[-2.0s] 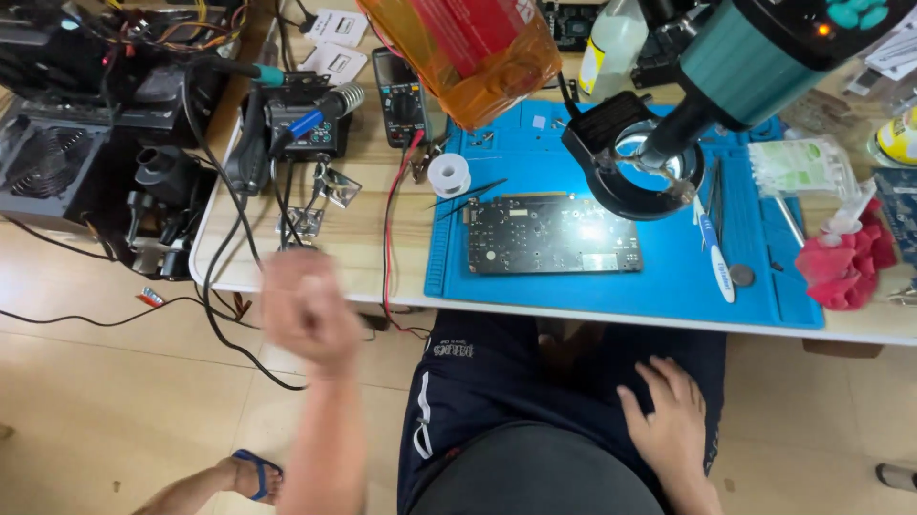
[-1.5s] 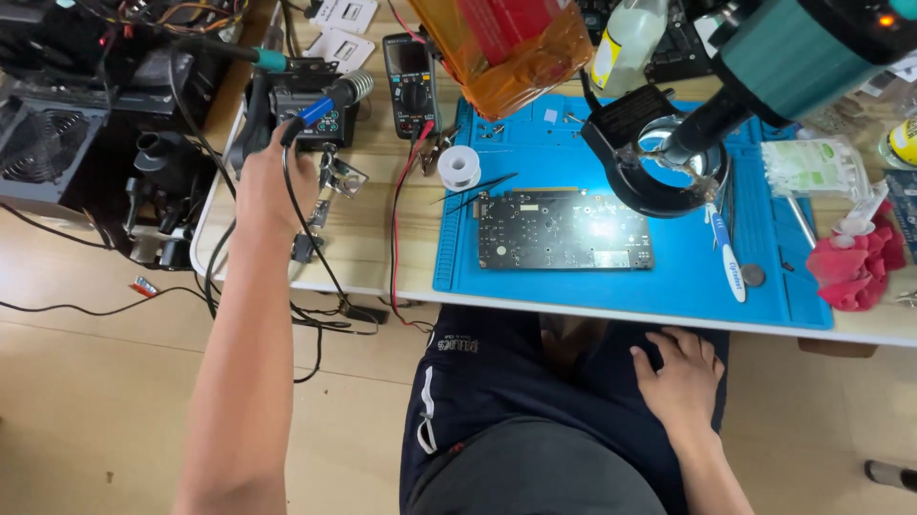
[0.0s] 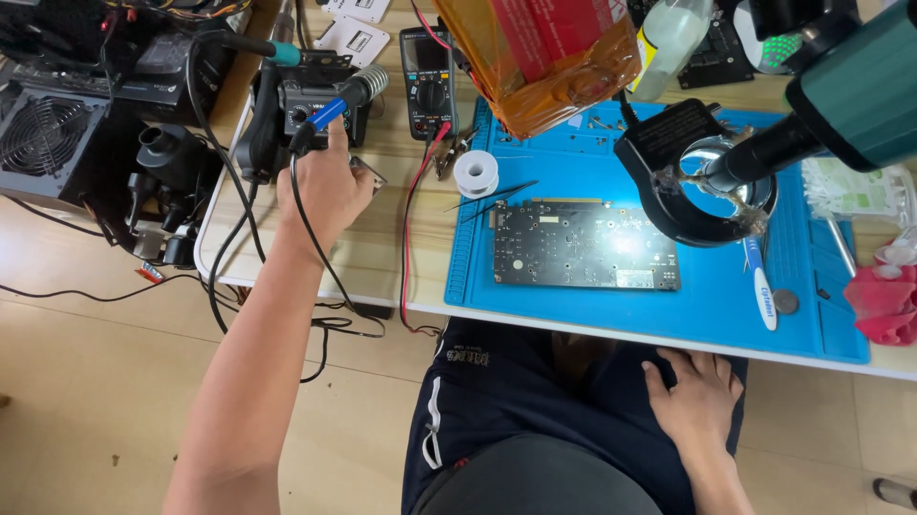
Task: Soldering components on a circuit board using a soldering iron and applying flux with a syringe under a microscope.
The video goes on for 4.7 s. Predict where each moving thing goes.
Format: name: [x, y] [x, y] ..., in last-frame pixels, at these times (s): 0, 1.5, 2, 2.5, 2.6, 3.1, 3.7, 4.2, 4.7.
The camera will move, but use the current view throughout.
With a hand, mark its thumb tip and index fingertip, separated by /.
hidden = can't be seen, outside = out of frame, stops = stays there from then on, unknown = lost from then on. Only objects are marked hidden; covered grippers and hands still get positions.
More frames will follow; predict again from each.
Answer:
left hand: [351, 169]/[332, 113] [354, 171]/[331, 115] [348, 168]/[331, 118] [340, 160]/[337, 123] [345, 168]/[343, 120] [378, 177]/[335, 123] [386, 172]/[344, 114] stops
right hand: [650, 368]/[661, 353] [650, 366]/[644, 352] [659, 311]/[660, 306] [660, 307]/[660, 308] stops

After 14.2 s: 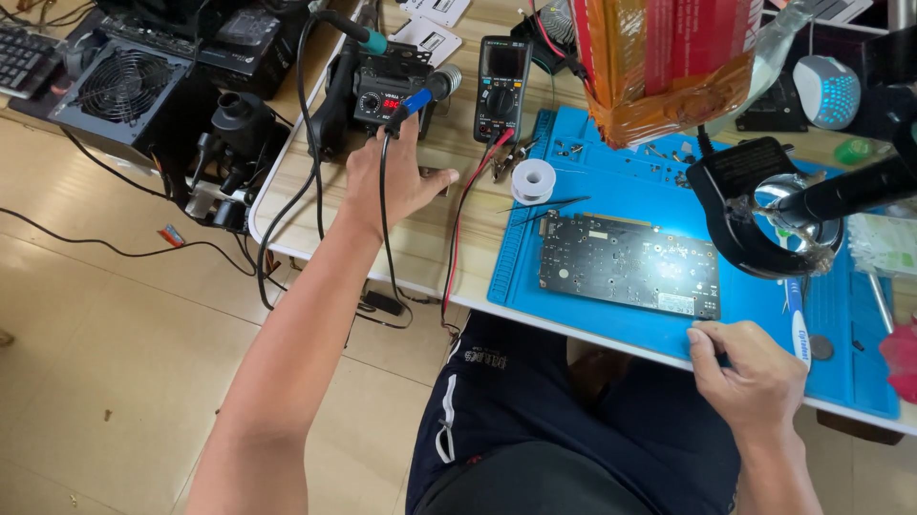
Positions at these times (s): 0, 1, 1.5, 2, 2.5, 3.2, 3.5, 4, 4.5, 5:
white flux syringe: hidden outside outside outside [753, 387] [767, 325] [763, 312] [751, 310] stops
left hand: [452, 173]/[413, 117] [449, 408]/[466, 382] [566, 437]/[577, 425] [609, 391]/[618, 380] [695, 419]/[737, 365] [710, 371]/[751, 302] [711, 363]/[743, 286] [711, 362]/[740, 282] [705, 361]/[731, 283] [705, 360]/[731, 281]
right hand: [698, 326]/[694, 329] [913, 372]/outside outside outside [757, 467]/[744, 414] [799, 354]/[753, 313] [795, 334]/[744, 296] [784, 324]/[732, 293] [777, 317]/[728, 290] [777, 318]/[727, 289]

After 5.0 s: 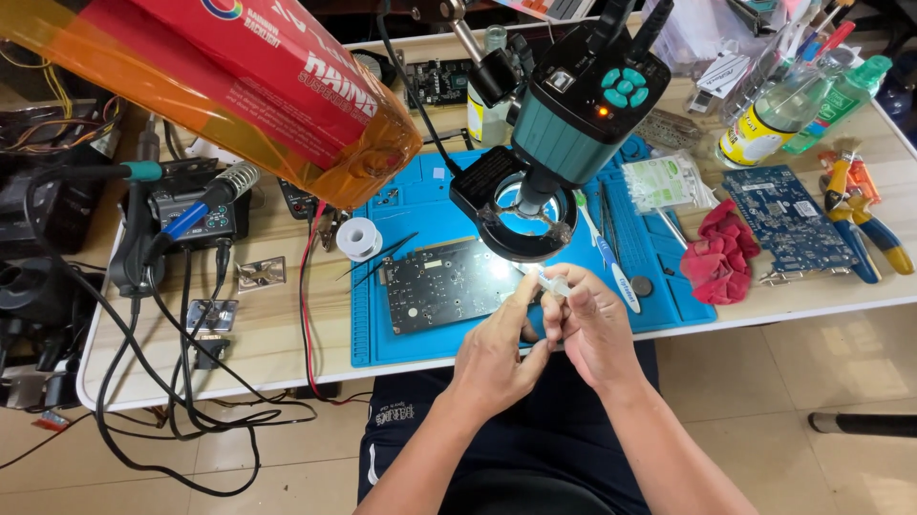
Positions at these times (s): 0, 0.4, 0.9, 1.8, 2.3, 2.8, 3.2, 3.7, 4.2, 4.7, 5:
left hand: [546, 342]/[533, 268] [543, 344]/[532, 271] [431, 323]/[407, 292] [438, 323]/[398, 294] [439, 321]/[399, 293] [425, 322]/[388, 290] [498, 243]/[472, 181] [550, 191]/[502, 125] [552, 193]/[537, 156] [552, 194]/[535, 157] [550, 191]/[534, 168]
right hand: [579, 285]/[547, 271] [577, 288]/[546, 272] [525, 303]/[543, 264] stops

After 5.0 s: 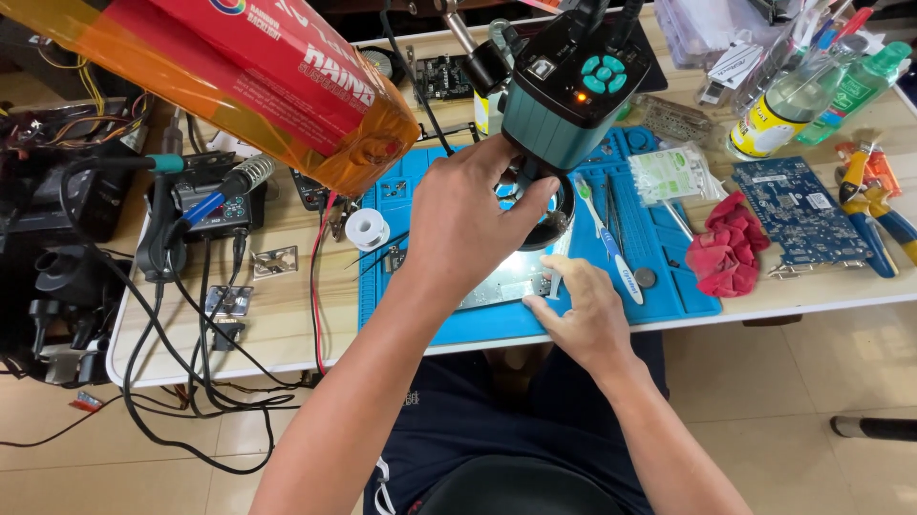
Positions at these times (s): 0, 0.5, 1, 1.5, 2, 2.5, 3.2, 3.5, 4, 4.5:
white flux syringe: [557, 267] [558, 268] [557, 268] [557, 268] [561, 265] [572, 253] [566, 282] [548, 286] [552, 278] [551, 269]
left hand: [547, 182]/[534, 160] [548, 182]/[536, 153] [547, 183]/[538, 153] [548, 187]/[535, 154] [520, 213]/[489, 148] [497, 318]/[488, 293] [506, 324]/[504, 296] [508, 326]/[514, 286] [513, 331]/[519, 285] [521, 336]/[522, 278]
right hand: [529, 300]/[542, 261] [528, 299]/[542, 262] [528, 300]/[542, 262] [528, 299]/[542, 262] [524, 306]/[544, 259] [556, 293]/[554, 261] [618, 293]/[577, 274] [594, 294]/[556, 273] [593, 287]/[558, 266] [596, 273]/[561, 256]

